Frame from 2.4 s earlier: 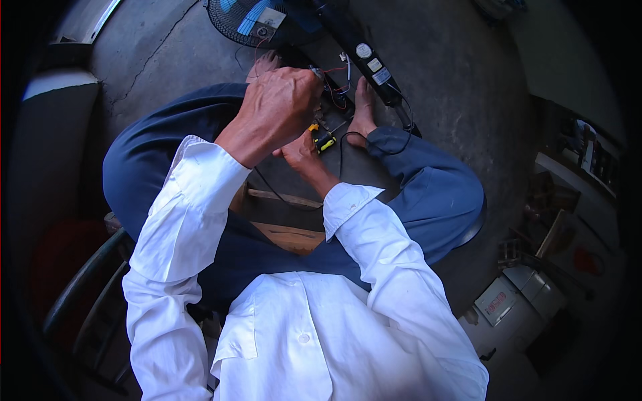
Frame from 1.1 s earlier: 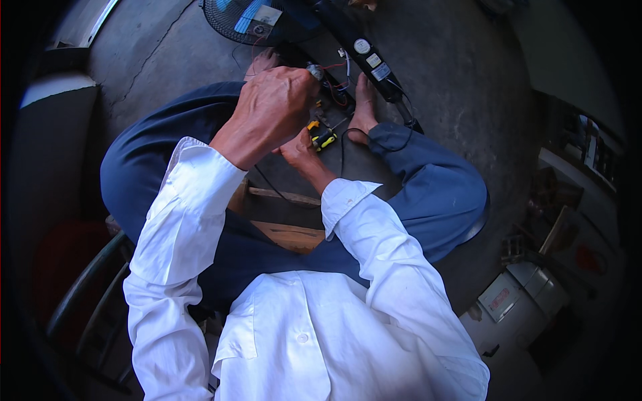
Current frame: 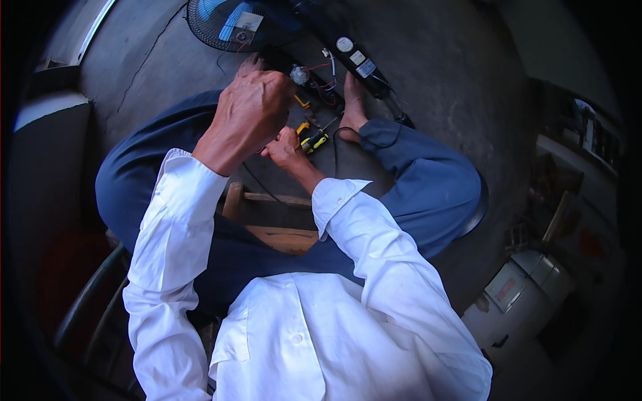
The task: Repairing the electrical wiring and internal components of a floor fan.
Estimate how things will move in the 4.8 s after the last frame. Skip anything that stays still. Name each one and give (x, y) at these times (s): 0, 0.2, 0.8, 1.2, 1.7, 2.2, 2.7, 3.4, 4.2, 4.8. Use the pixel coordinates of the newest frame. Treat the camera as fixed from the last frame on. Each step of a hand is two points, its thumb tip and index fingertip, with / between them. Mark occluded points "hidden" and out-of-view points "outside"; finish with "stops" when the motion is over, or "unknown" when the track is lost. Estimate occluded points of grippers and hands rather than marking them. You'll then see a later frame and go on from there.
short red wire: hidden hidden hidden hidden hidden hidden (292, 126) (311, 117) (320, 115) (319, 112)
left hand: (282, 100)/(279, 96) (280, 99)/(275, 98) (278, 100)/(274, 101) (281, 101)/(277, 101) (281, 99)/(276, 102) (282, 100)/(276, 100) (282, 101)/(279, 103) (281, 105)/(276, 107) (284, 113)/(284, 113) (288, 116)/(286, 115)
right hand: (263, 137)/(262, 137) (260, 136)/(260, 136) (260, 137)/(259, 138) (260, 137)/(259, 138) (261, 137)/(260, 137) (261, 138)/(260, 138) (302, 110)/(302, 108) (329, 107)/(329, 105) (337, 101)/(337, 100) (334, 97)/(333, 95)

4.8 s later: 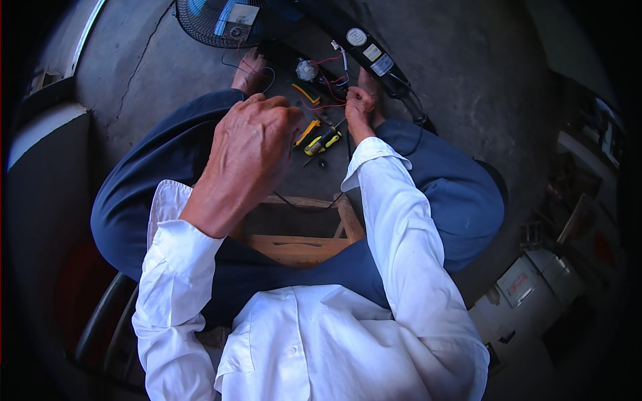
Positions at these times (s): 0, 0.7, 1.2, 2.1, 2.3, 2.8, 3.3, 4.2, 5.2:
right hand: (348, 90)/(347, 88) (352, 90)/(352, 88) (348, 90)/(348, 87) (345, 90)/(344, 91) (348, 90)/(353, 81) (349, 91)/(361, 64) (348, 90)/(349, 90) stops

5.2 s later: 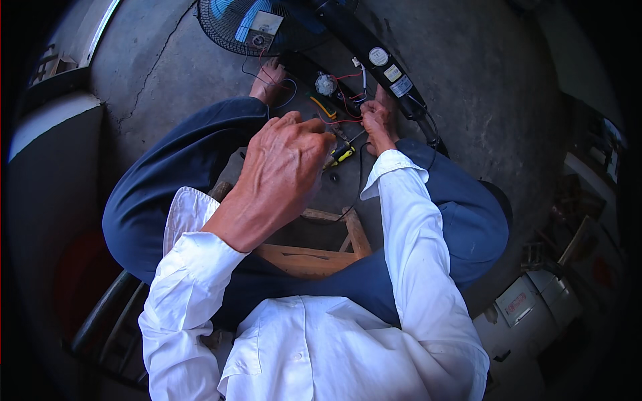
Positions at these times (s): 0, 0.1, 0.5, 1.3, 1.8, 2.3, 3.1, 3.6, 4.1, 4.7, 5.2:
left hand: (315, 158)/(316, 155) (313, 157)/(313, 155) (314, 162)/(318, 159) (317, 169)/(332, 152) (324, 167)/(330, 157) (317, 167)/(319, 162) stops

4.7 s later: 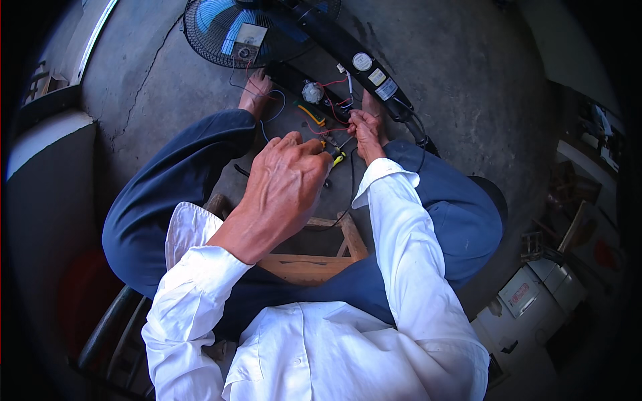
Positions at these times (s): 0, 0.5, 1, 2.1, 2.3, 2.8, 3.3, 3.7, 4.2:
short red wire: (337, 129) (337, 127) (338, 124) (339, 124) (335, 125) (331, 126) (324, 126) (317, 125) (301, 124)
left hand: (311, 177)/(315, 170) (313, 176)/(316, 170) (313, 176)/(317, 168) (317, 179)/(322, 170) (313, 179)/(319, 170) (312, 176)/(316, 170) (311, 153)/(313, 150) (294, 138)/(292, 133) (293, 120)/(287, 116)
right hand: (350, 111)/(349, 110) (349, 111)/(348, 112) (350, 112)/(349, 113) (352, 112)/(351, 112) (349, 111)/(347, 112) (347, 111)/(345, 112) (339, 120)/(337, 119) (293, 151)/(298, 137) (295, 145)/(303, 139)

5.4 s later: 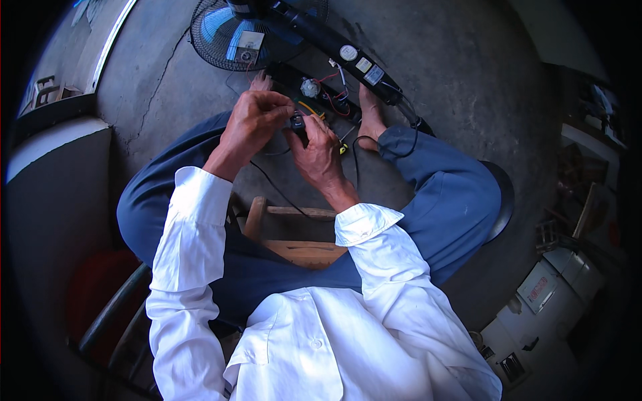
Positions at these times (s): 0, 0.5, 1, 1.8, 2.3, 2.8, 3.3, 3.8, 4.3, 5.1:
short red wire: (296, 109) (297, 111) (319, 125) (338, 138) (346, 123) (335, 123) (346, 124) (351, 124) (347, 124) (340, 127)
left hand: (292, 109)/(291, 108) (290, 113)/(293, 113) (291, 108)/(291, 107) (304, 128)/(309, 125) (310, 150)/(319, 140) (309, 151)/(319, 141) (318, 148)/(326, 137) (316, 151)/(327, 135) (316, 150)/(324, 135) (313, 156)/(323, 141)
right hand: (290, 131)/(300, 125) (291, 132)/(301, 126) (287, 136)/(297, 123) (351, 110)/(349, 111) (356, 109)/(357, 102) (348, 108)/(349, 104) (352, 104)/(352, 106) (354, 109)/(355, 104) (350, 108)/(350, 108) (349, 107)/(350, 107)

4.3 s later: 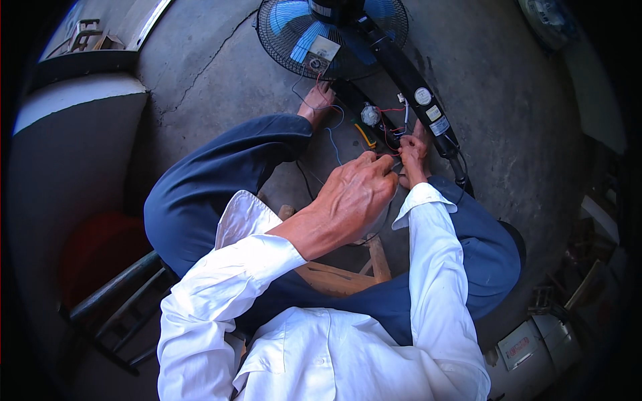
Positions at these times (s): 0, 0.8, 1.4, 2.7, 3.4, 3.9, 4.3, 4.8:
short red wire: (393, 155) (387, 157) (373, 145) (378, 146) (374, 146) (381, 155) (376, 153) (364, 153)
right hand: (401, 141)/(401, 140) (401, 140)/(402, 140) (396, 130)/(394, 133) (396, 130)/(395, 136) (392, 132)/(393, 136) (405, 142)/(402, 141) (397, 140)/(395, 139) (392, 142)/(398, 140)

